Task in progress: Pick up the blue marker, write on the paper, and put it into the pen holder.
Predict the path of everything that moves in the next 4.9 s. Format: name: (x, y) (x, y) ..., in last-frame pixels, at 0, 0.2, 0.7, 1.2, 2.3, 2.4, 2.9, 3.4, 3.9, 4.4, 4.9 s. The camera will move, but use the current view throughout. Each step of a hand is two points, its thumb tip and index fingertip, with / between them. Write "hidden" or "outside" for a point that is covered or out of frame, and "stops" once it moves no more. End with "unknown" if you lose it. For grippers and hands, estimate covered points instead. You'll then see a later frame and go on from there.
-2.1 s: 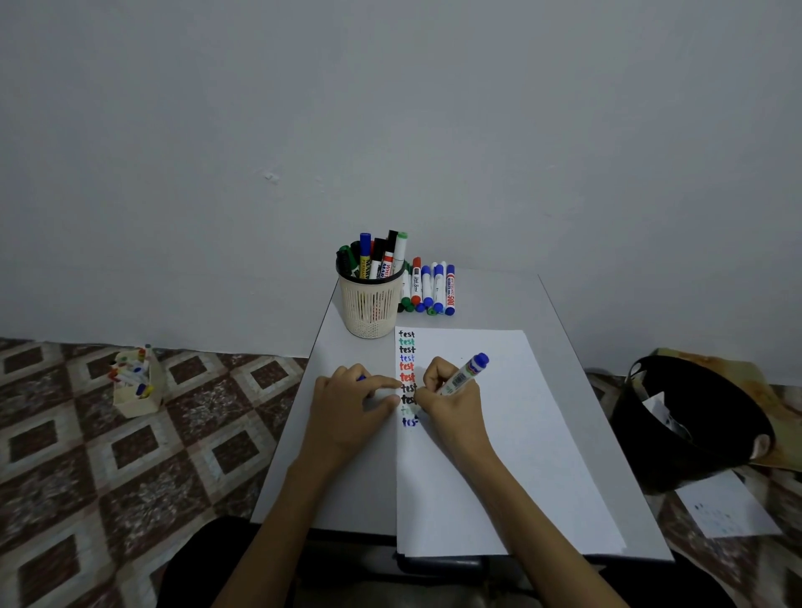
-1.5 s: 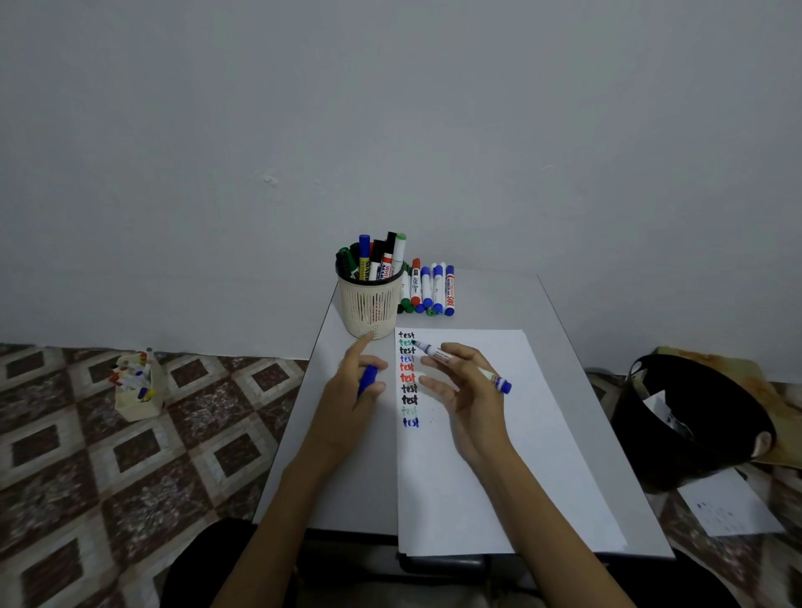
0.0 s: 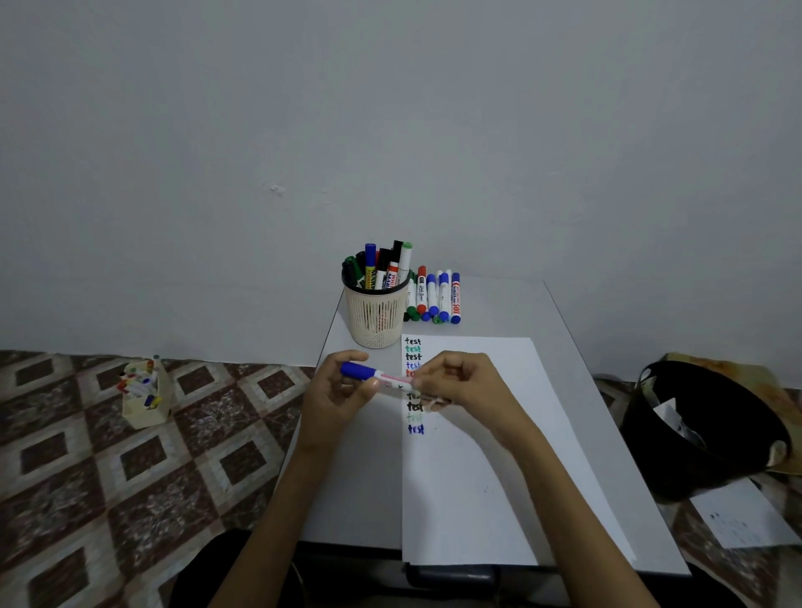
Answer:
blue-capped white marker: (391, 381) (399, 390) (413, 244) (392, 275) (402, 276) stops
blue whiteboard marker with red label: (456, 297) (456, 297) hidden hidden (479, 321) (452, 342) (405, 362) (406, 367) (411, 364) (476, 373) (468, 395)
left hand: (381, 377)/(368, 357) (382, 382)/(369, 354) (394, 394)/(392, 371) (409, 411)/(412, 395) (410, 403)/(406, 378) (412, 399)/(401, 359) (395, 383)/(404, 367) (394, 388)/(400, 399) (395, 387)/(403, 384) (398, 402)/(400, 400) (407, 409)/(401, 401)
right hand: (415, 381)/(413, 378) (396, 391)/(399, 385) (410, 238)/(431, 192) (396, 268)/(393, 253) (495, 294)/(494, 292) (475, 307)/(472, 305) (390, 360)/(396, 362) (392, 362)/(395, 367) (399, 362)/(399, 358) (442, 358)/(446, 358) (421, 411)/(442, 410)

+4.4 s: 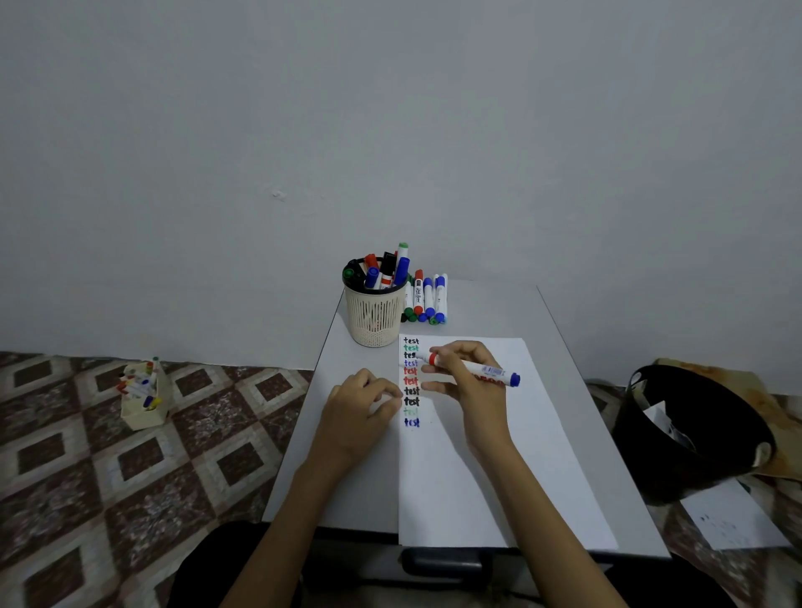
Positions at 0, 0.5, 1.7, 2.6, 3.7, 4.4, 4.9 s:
blue whiteboard marker with red label: (470, 369) (462, 389) (453, 396) (467, 394) (466, 384) (433, 387) (427, 393)
left hand: (396, 396)/(398, 395) (404, 403)/(398, 397) (405, 403)/(400, 394) (406, 402)/(401, 394) (392, 395)/(386, 372) (386, 388)/(388, 374) (387, 394)/(390, 378)
right hand: (437, 354)/(441, 354) (417, 406)/(437, 403) (410, 411)/(429, 409) (420, 408)/(437, 408) (450, 378)/(447, 370) (434, 379)/(444, 381) (428, 389)/(432, 386)

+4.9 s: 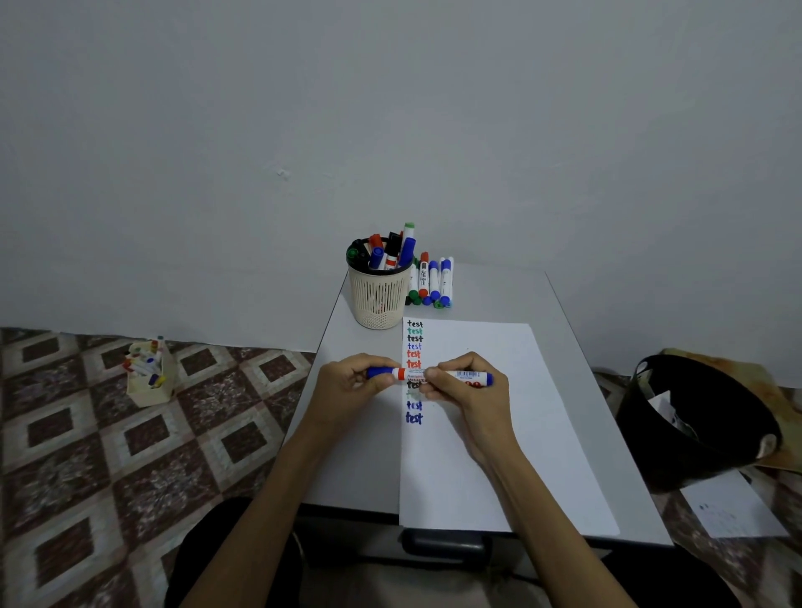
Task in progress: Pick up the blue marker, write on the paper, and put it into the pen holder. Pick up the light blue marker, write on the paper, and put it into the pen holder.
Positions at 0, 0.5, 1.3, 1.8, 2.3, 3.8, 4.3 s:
blue whiteboard marker with red label: (430, 376) (423, 367) (427, 211) (399, 255) stops
white marker with light blue ends: (451, 280) (451, 280) hidden hidden (453, 286) (434, 353) (436, 357)
left hand: (389, 376)/(393, 361) (383, 364)/(387, 351) (402, 381)/(406, 363) (404, 381)/(407, 367) (405, 380)/(408, 366) (414, 373)/(414, 357) (413, 378)/(409, 354)
right hand: (431, 372)/(436, 369) (429, 360)/(436, 358) (425, 209)/(454, 149) (396, 246)/(401, 239) (442, 314)/(449, 304) (427, 344)/(421, 347) (432, 347)/(423, 353)

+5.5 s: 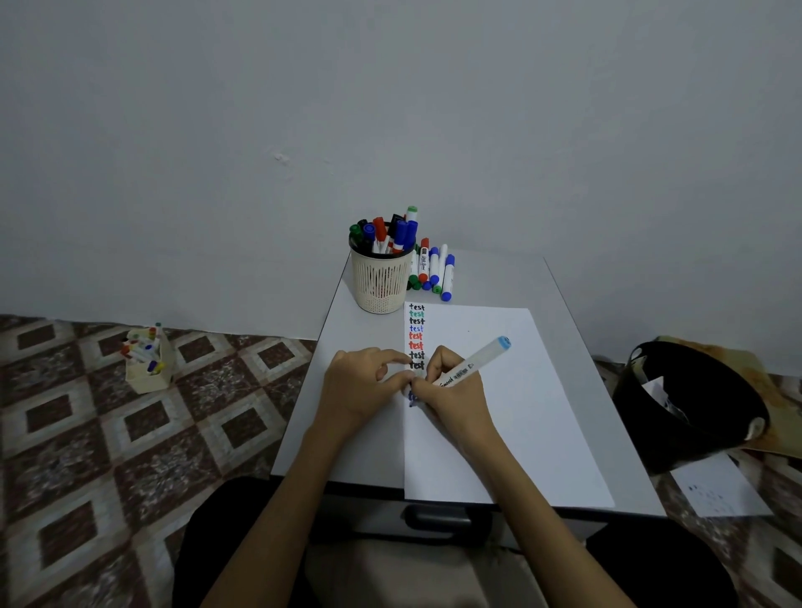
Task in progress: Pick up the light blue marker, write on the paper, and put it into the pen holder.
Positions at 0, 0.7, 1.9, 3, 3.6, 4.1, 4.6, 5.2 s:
white marker with light blue ends: (466, 367) (467, 364) (471, 366) (482, 362) (439, 361) (437, 361) (403, 356) (424, 181)
left hand: (414, 364)/(404, 355) (408, 366)/(402, 355) (410, 365)/(402, 357) (401, 363)/(394, 342) (393, 372)/(391, 355) (394, 369)/(392, 356) (388, 349)/(381, 334) (405, 367)/(407, 357)
right hand: (408, 384)/(427, 379) (408, 385)/(427, 383) (413, 378)/(437, 381) (462, 354)/(464, 347) (435, 356)/(440, 355) (433, 353)/(439, 355) (400, 368)/(403, 353) (421, 175)/(460, 116)

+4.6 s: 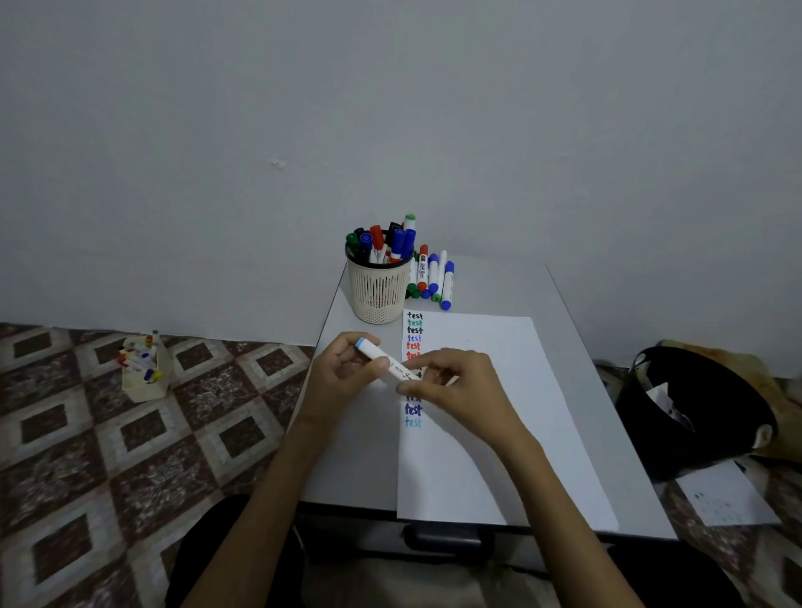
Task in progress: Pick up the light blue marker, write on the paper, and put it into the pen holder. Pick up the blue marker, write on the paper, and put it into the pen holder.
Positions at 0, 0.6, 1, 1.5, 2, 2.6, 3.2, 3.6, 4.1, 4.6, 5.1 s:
white marker with light blue ends: (401, 371) (421, 190) (387, 243) (400, 247) stops
white marker with blue cap and end: (447, 286) (448, 286) (449, 286) (449, 287) (481, 298) (416, 351) (414, 348) (481, 369) (456, 392) stops
left hand: (386, 363)/(379, 347) (404, 381)/(406, 369) (407, 383)/(407, 374) (406, 380)/(406, 373) (411, 374)/(404, 347) (404, 367)/(407, 360) (404, 367)/(405, 349) (403, 386)/(400, 376) stops
right hand: (398, 383)/(401, 367) (419, 184)/(458, 123) (405, 248)/(395, 221) (442, 304)/(450, 291) (507, 276)/(503, 279) (404, 347)/(406, 351) (405, 340)/(410, 345) (452, 359)/(451, 354) (408, 403)/(428, 403) stops

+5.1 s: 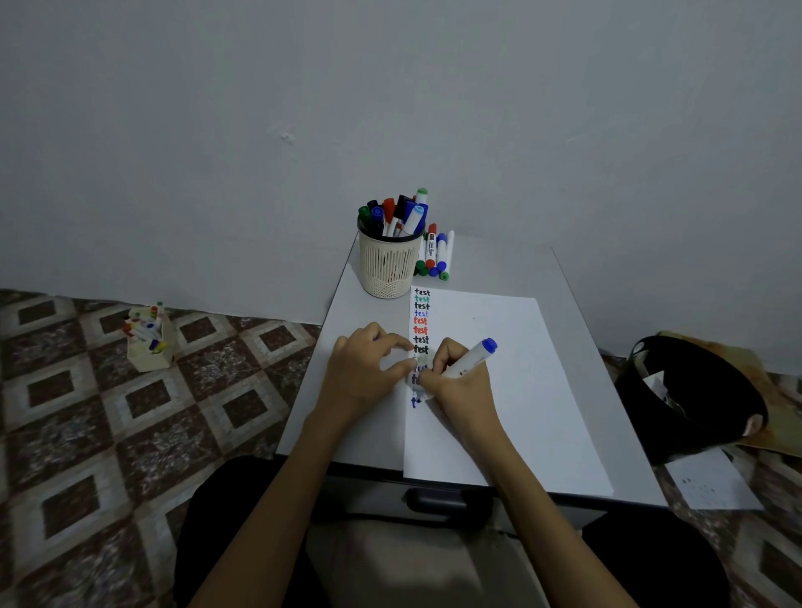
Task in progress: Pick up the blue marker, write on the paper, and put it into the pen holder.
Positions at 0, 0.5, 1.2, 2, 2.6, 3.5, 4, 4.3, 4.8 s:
white marker with blue cap and end: (460, 366) (458, 366) (461, 366) (485, 351) (440, 354) (420, 351) (442, 266) (424, 170) (396, 222)
left hand: (413, 357)/(406, 347) (413, 357)/(406, 348) (415, 356)/(407, 347) (399, 345)/(396, 305) (406, 356)/(409, 337) (393, 344)/(393, 325) (399, 341)/(395, 320) (412, 356)/(412, 327) (416, 360)/(415, 336)
right hand: (415, 377)/(434, 377) (418, 377)/(435, 377) (427, 375)/(444, 374) (456, 339)/(460, 334) (441, 350)/(446, 348) (414, 353)/(423, 347) (431, 260)/(442, 233) (418, 164)/(445, 116) (399, 221)/(399, 216)

